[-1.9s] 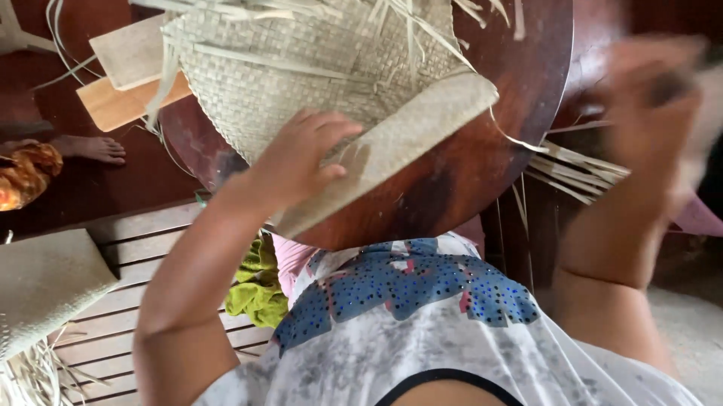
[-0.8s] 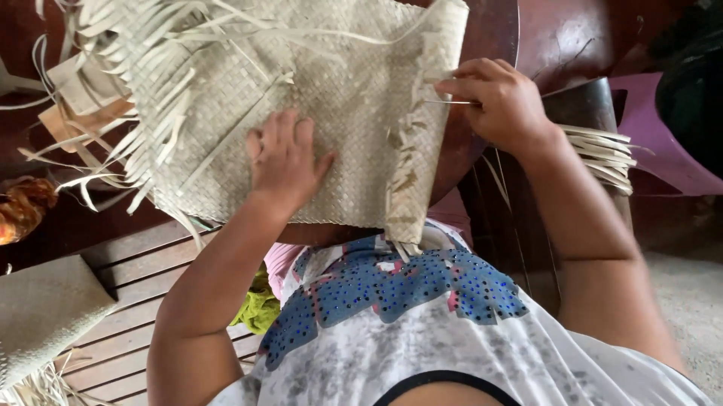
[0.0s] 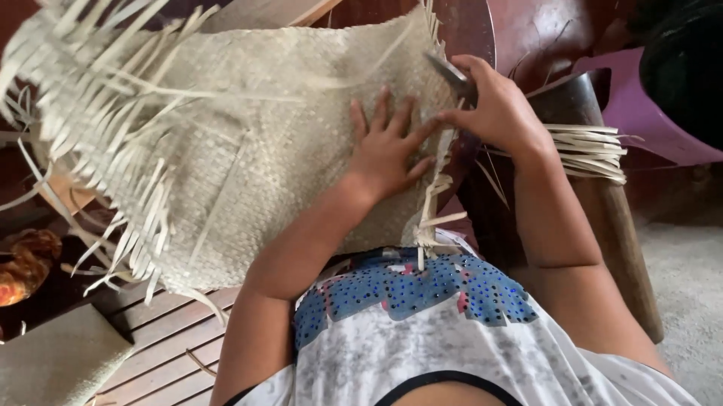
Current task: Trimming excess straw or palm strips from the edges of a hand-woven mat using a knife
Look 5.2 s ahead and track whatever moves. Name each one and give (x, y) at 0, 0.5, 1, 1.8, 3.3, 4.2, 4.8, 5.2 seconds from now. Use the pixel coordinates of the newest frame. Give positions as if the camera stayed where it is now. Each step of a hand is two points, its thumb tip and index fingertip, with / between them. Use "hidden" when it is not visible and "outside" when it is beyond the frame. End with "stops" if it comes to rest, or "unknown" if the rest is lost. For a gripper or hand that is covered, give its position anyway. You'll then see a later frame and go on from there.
woven palm mat: (254, 141) (262, 156) (252, 149) (264, 144) (266, 168) (272, 161) stops
purple-handled knife: (469, 92) (484, 215) (489, 106) (421, 104) (435, 75) (438, 80) (435, 85) (444, 82)
left hand: (436, 160)/(444, 110) (410, 161)/(422, 127) (441, 146)/(437, 101) (395, 86)/(380, 87) (398, 74)/(386, 83) (393, 77)/(389, 85) (397, 82)/(402, 95) (397, 87)/(387, 96)
right hand: (440, 118)/(454, 60) (456, 219)/(434, 203) (477, 106)/(453, 79) (411, 86)/(409, 49) (426, 75)/(408, 48) (431, 77)/(411, 55) (432, 80)/(410, 62) (434, 81)/(421, 55)

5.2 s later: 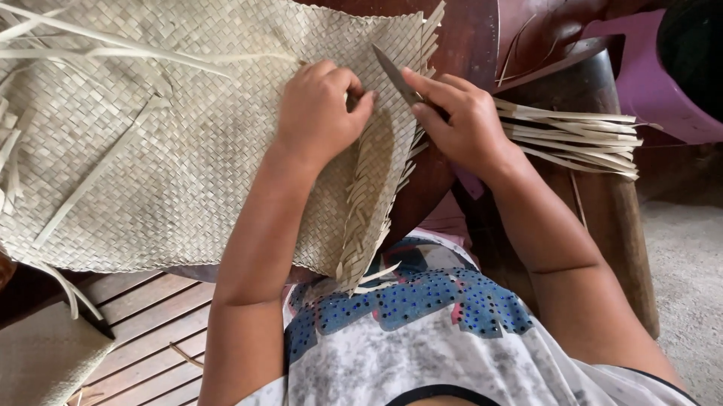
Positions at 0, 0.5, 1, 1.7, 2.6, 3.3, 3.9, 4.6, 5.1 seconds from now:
purple-handled knife: (424, 111) (416, 121) (412, 123) (412, 127) (415, 135) (411, 135) (415, 141) (411, 136) (421, 136)
short palm strip offcut: hidden hidden hidden hidden hidden hidden hidden (369, 100) (344, 78)
left hand: (373, 96)/(359, 102) (367, 94)/(357, 99) (364, 89)/(357, 100) (381, 98)/(376, 103) (371, 106)/(357, 115) (378, 101)/(371, 110) (366, 123)/(349, 124) (374, 115)/(363, 128) (339, 84)/(329, 102)
right hand: (414, 105)/(408, 70) (409, 117)/(400, 82) (407, 118)/(399, 86) (413, 119)/(397, 88) (416, 130)/(400, 102) (415, 133)/(398, 102) (414, 141)/(401, 115) (419, 145)/(398, 112) (419, 135)/(411, 102)

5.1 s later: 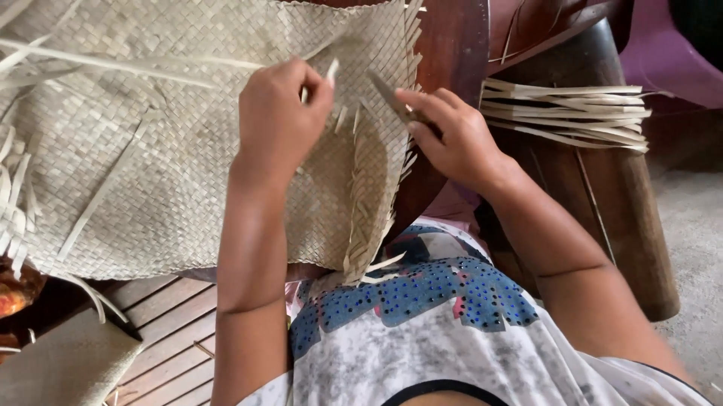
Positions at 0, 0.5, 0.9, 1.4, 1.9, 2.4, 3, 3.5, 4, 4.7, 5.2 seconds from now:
purple-handled knife: (415, 124) (411, 119) (409, 121) (410, 122) (410, 120) (410, 143) (406, 134) (403, 135) (404, 138) stops
short palm strip offcut: (331, 72) (353, 61) (313, 83) (298, 14) hidden hidden hidden hidden hidden hidden hidden
short palm strip offcut: hidden hidden hidden hidden hidden (337, 87) (338, 84) (343, 86) (320, 87) (327, 89) (332, 90)
left hand: (327, 80)/(318, 98) (372, 101)/(365, 84) (329, 128)/(331, 114) (314, 45)/(320, 32) (317, 33)/(319, 15) (359, 127)/(346, 122) (356, 120)/(347, 122) (357, 118)/(352, 128) (344, 121)/(337, 127) (358, 128)/(344, 128) (358, 127)/(347, 131)
right hand: (413, 123)/(402, 91) (411, 122)/(402, 85) (407, 125)/(399, 90) (411, 123)/(402, 85) (407, 127)/(396, 92) (406, 147)/(393, 119) (402, 137)/(389, 110) (400, 139)/(388, 119) (401, 136)/(387, 109) (401, 141)/(388, 116) (401, 142)/(389, 119)

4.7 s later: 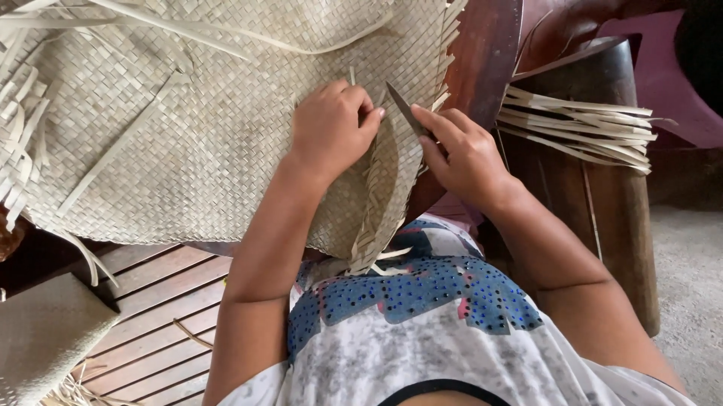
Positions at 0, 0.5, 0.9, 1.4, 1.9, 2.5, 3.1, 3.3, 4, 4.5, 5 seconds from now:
purple-handled knife: (425, 136) (423, 137) (423, 138) (424, 131) (404, 174) (422, 139) (430, 137) (420, 135) (412, 138) (413, 143) (416, 143)
short palm strip offcut: (352, 77) (358, 78) (356, 79) (384, 84) (355, 86) (358, 70) (384, 64) (358, 82) (347, 91) (353, 91) (347, 85)
left hand: (378, 119)/(365, 118) (379, 118)/(368, 121) (376, 116)/(368, 119) (395, 128)/(387, 130) (378, 124)/(364, 121) (390, 122)/(371, 107) (414, 117)/(388, 103) (383, 148)/(369, 120) (377, 132)/(361, 129) (375, 129)/(364, 128) (378, 143)/(366, 128)
right hand: (421, 136)/(412, 110) (420, 137)/(411, 113) (421, 138)/(412, 116) (423, 135)/(413, 117) (404, 183)/(397, 151) (420, 137)/(417, 106) (424, 127)/(428, 92) (414, 134)/(416, 100) (407, 138)/(397, 108) (414, 146)/(402, 123) (415, 147)/(408, 120)

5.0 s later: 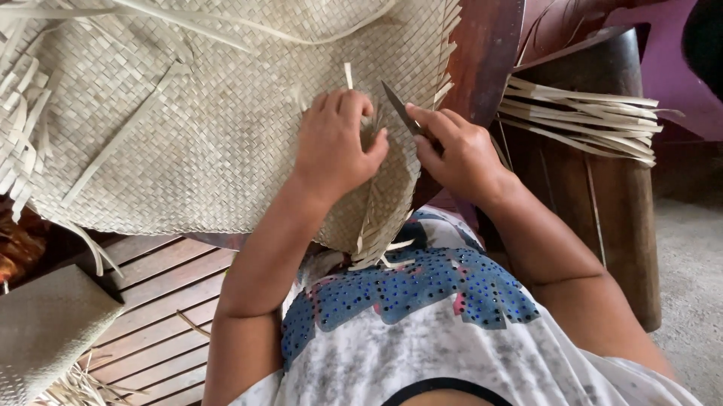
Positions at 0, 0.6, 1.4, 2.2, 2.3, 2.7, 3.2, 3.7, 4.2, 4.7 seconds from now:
woven palm mat: (220, 111) (222, 111) (219, 116) (222, 108) (221, 106) (221, 100) (212, 123) (161, 126) (221, 131) (223, 143)
purple-handled knife: (418, 135) (423, 145) (425, 129) (427, 136) (427, 134) (425, 137) (437, 141) (326, 275) (400, 175) (390, 158)
short palm strip offcut: (348, 77) (354, 88) (368, 108) (375, 96) (375, 96) (375, 96) (375, 96) hidden hidden hidden
left hand: (380, 136)/(367, 120) (378, 130)/(365, 127) (368, 131)/(380, 116) (343, 147)/(349, 118) (344, 134)/(344, 127) (325, 106)/(328, 89) (309, 85)/(318, 62) (313, 124)/(322, 118) (342, 90)/(345, 77) (341, 102)/(338, 94)
right hand: (417, 139)/(411, 112) (420, 152)/(409, 126) (425, 135)/(423, 100) (423, 138)/(421, 107) (421, 139)/(421, 108) (425, 138)/(422, 107) (438, 147)/(436, 117) (332, 281)/(299, 258) (393, 162)/(393, 131) (383, 139)/(385, 105)

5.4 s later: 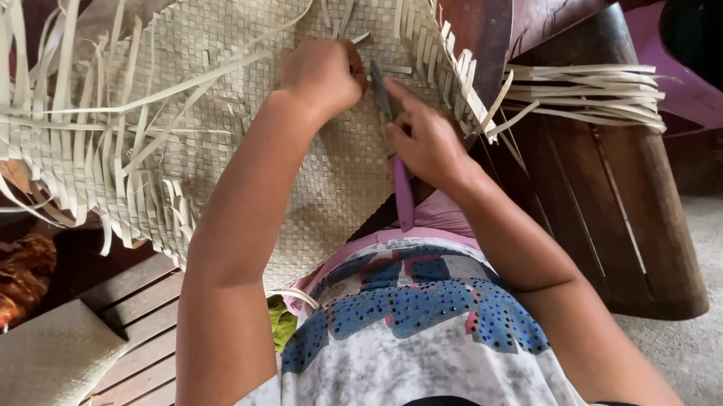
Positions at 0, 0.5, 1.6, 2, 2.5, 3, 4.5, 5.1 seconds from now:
woven palm mat: (243, 130) (237, 129) (246, 133) (246, 133) (238, 137) (241, 133) (217, 131) (246, 126)
purple-handled knife: (392, 141) (390, 141) (396, 136) (393, 136) (393, 128) (380, 131) (375, 131) (418, 53)
left hand: (354, 78)/(357, 82) (348, 76)/(351, 88) (352, 79)/(355, 86) (374, 82)/(373, 90) (341, 69)/(352, 51) (350, 76)/(336, 65) (321, 35)/(323, 29) (349, 49)/(341, 44)
right hand: (385, 129)/(392, 79) (386, 126)/(389, 75) (393, 120)/(388, 76) (390, 124)/(387, 80) (386, 110)/(387, 64) (379, 113)/(391, 50) (374, 116)/(375, 52) (414, 25)/outside

